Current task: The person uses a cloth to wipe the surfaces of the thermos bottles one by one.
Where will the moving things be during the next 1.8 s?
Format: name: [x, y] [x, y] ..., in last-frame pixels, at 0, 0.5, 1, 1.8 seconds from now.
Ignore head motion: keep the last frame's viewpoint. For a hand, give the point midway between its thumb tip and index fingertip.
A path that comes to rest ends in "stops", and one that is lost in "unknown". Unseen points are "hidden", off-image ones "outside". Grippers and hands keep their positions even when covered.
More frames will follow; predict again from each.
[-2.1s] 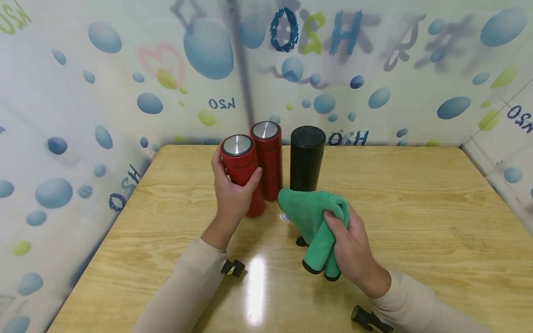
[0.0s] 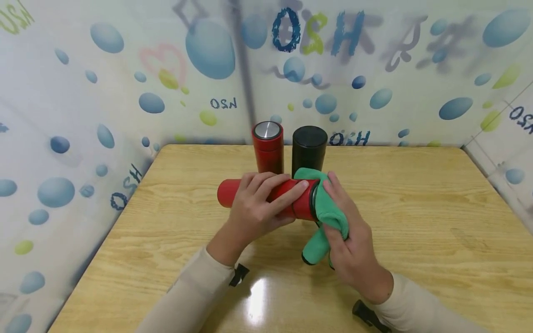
red thermos bottle with silver top: [271, 197] [292, 199] [278, 204] [257, 198]
green cloth: [326, 214] [327, 226] [319, 230] [316, 232]
left hand: [296, 197] [293, 196] [273, 190] [237, 186]
right hand: [319, 201] [328, 193] [312, 196] [304, 199]

